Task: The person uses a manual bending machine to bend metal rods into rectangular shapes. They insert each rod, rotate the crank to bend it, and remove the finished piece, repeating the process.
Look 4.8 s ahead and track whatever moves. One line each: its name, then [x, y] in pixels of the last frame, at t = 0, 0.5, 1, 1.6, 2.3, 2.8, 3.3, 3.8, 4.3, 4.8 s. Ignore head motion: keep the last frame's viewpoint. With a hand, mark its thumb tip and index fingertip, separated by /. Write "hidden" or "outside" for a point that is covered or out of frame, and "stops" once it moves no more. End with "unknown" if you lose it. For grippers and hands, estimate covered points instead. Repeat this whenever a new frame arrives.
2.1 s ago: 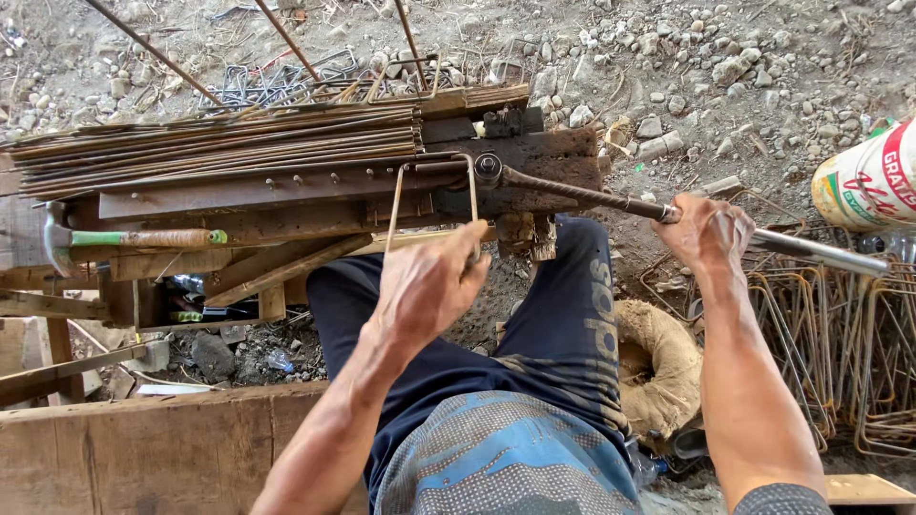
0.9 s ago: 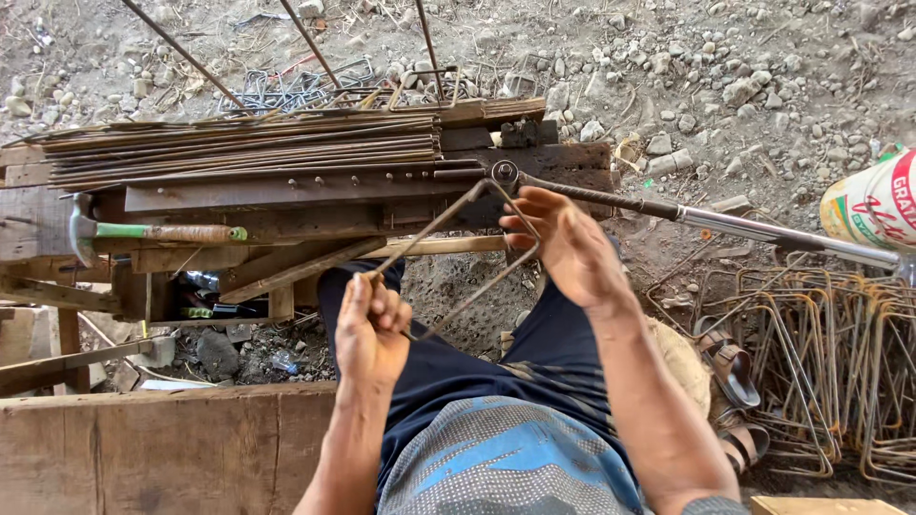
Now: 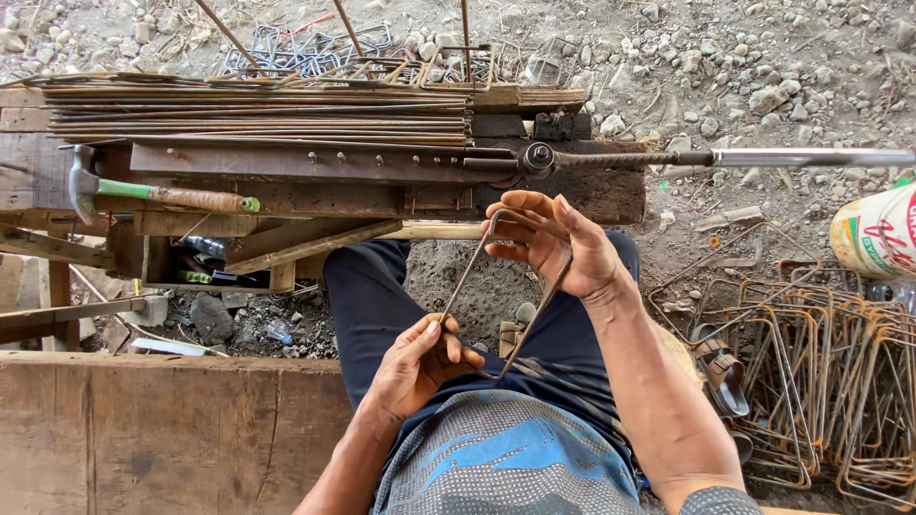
bent rectangular rebar stirrup: [504, 290] [505, 286] [503, 291] [486, 162] [482, 58] hidden hidden hidden hidden hidden
straight steel rod: hidden hidden hidden hidden hidden hidden hidden [273, 107] [375, 192] [366, 207]
left hand: [437, 324]/[455, 324] [436, 327]/[455, 327] [440, 332]/[458, 334] [422, 203]/[444, 200] [400, 164]/[403, 145] [375, 223]/[385, 215] [393, 272]/[402, 262] [378, 262]/[385, 251] [367, 191]/[366, 178] [384, 211]/[382, 206]
right hand: [559, 198]/[505, 198] [539, 205]/[510, 197] [520, 223]/[531, 251] [585, 190]/[572, 181] [615, 235]/[610, 226] [481, 161]/[478, 154] [421, 98]/[416, 92] [449, 128]/[454, 134] [531, 252]/[523, 266] [540, 309]/[526, 319]

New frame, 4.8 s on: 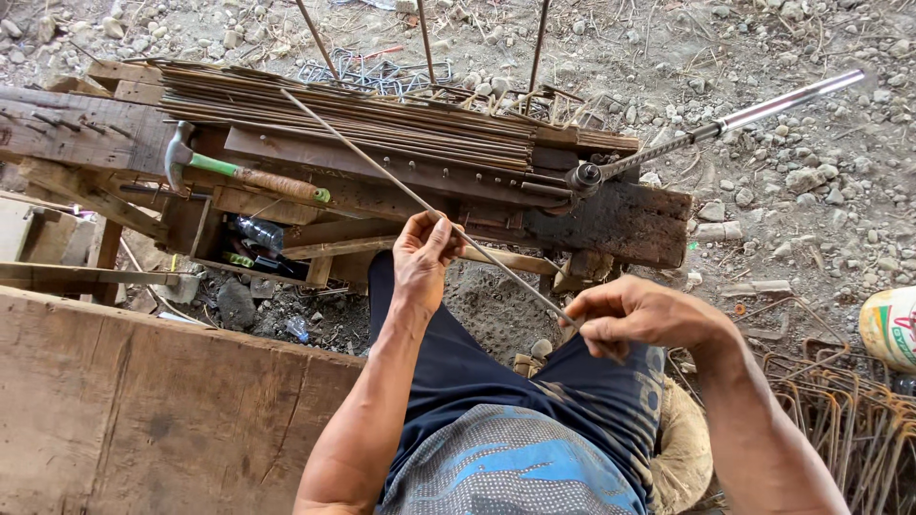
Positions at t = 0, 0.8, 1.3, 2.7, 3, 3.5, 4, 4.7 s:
straight steel rod: [434, 215] [563, 232] [554, 185] [544, 187] [542, 186] [552, 186] [684, 225] [644, 229]
left hand: [444, 222]/[442, 218] [456, 185]/[450, 160] [488, 173]/[488, 166] [482, 187]/[491, 174] [481, 189]/[491, 173] [476, 188]/[492, 168] [588, 302]/[598, 295] [592, 315]/[594, 329]
right hand: [584, 331]/[568, 339] [699, 304]/[689, 299] [756, 233]/[761, 252] [740, 246]/[753, 260] [737, 251]/[751, 272] [764, 231]/[773, 242] [679, 248]/[669, 253] [704, 223]/[698, 202]

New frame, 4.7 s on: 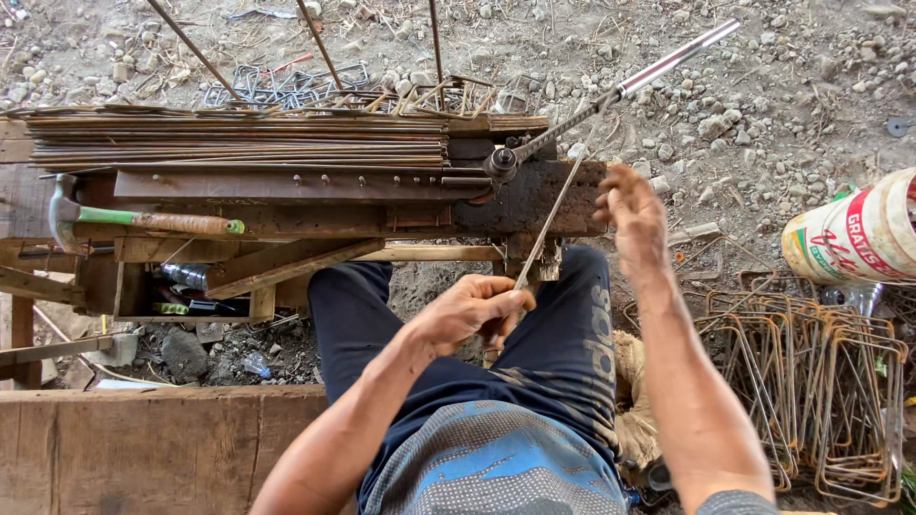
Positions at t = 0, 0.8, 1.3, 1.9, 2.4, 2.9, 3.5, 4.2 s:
straight steel rod: [557, 205] [469, 186] [448, 177] [454, 178] stops
left hand: [524, 297]/[530, 310] [401, 193]/[396, 191] [394, 199]/[393, 176] stops
right hand: [616, 187]/[607, 168] [597, 176]/[618, 187] [594, 174]/[612, 187] [605, 182]/[624, 193] [612, 191]/[629, 205] [619, 199]/[634, 207] [619, 193]/[633, 200] [620, 191]/[637, 201]

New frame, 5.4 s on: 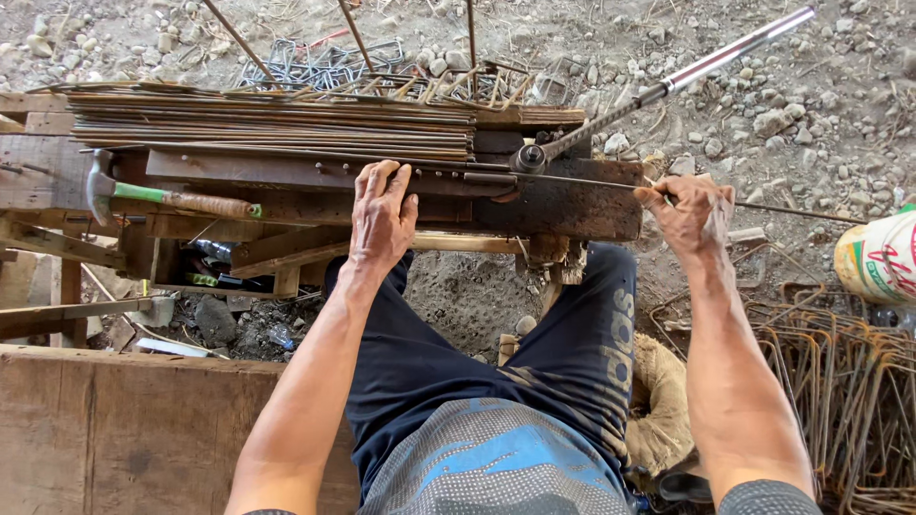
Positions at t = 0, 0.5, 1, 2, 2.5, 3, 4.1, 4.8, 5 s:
straight steel rod: [484, 172] [500, 158] [641, 220] [609, 204] [583, 254] [417, 193] [313, 162] stops
left hand: [412, 199]/[407, 168] [411, 195]/[403, 156] [609, 339]/[620, 316] [572, 286]/[601, 281] [408, 371]/[440, 363] [250, 208]/[262, 210] [337, 166]/[338, 154] [339, 167]/[332, 165] [339, 167]/[333, 164]
right hand: [635, 192]/[657, 198] [682, 173]/[692, 188] [662, 178]/[644, 183] [644, 181]/[639, 166] [768, 151]/[761, 132] [662, 170]/[675, 161] [535, 192]/[540, 179] stops

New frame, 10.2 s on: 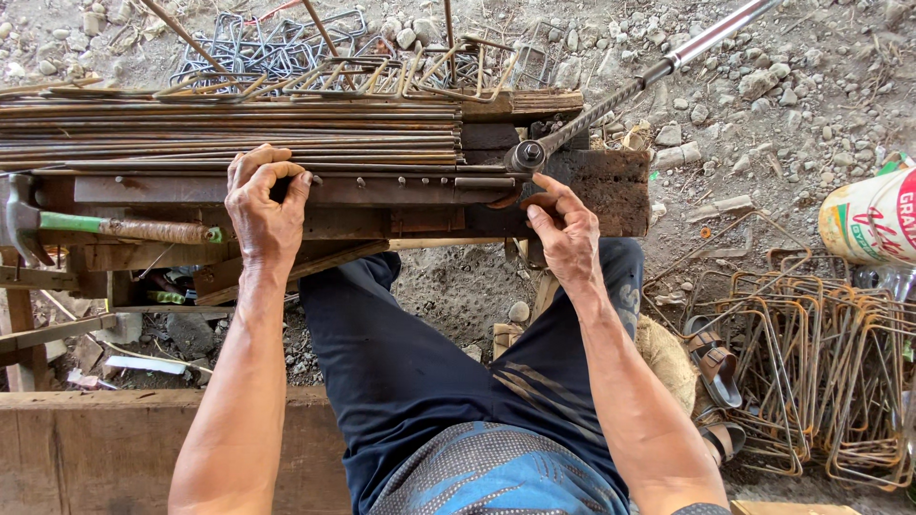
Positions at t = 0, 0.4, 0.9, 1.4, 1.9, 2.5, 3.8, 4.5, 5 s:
bender lever with chrome handle: [670, 63] [670, 63] [680, 67] [683, 78] [690, 84] [721, 123] [696, 326] [711, 120] [707, 105]
right hand: [532, 207]/[535, 177] [608, 121]/[601, 99] [674, 83]/[662, 58] [685, 73]/[695, 87] [689, 100]/[701, 97] [703, 141]/[722, 125] [669, 320]/[699, 347] [689, 183]/[706, 116] [514, 206]/[528, 213]

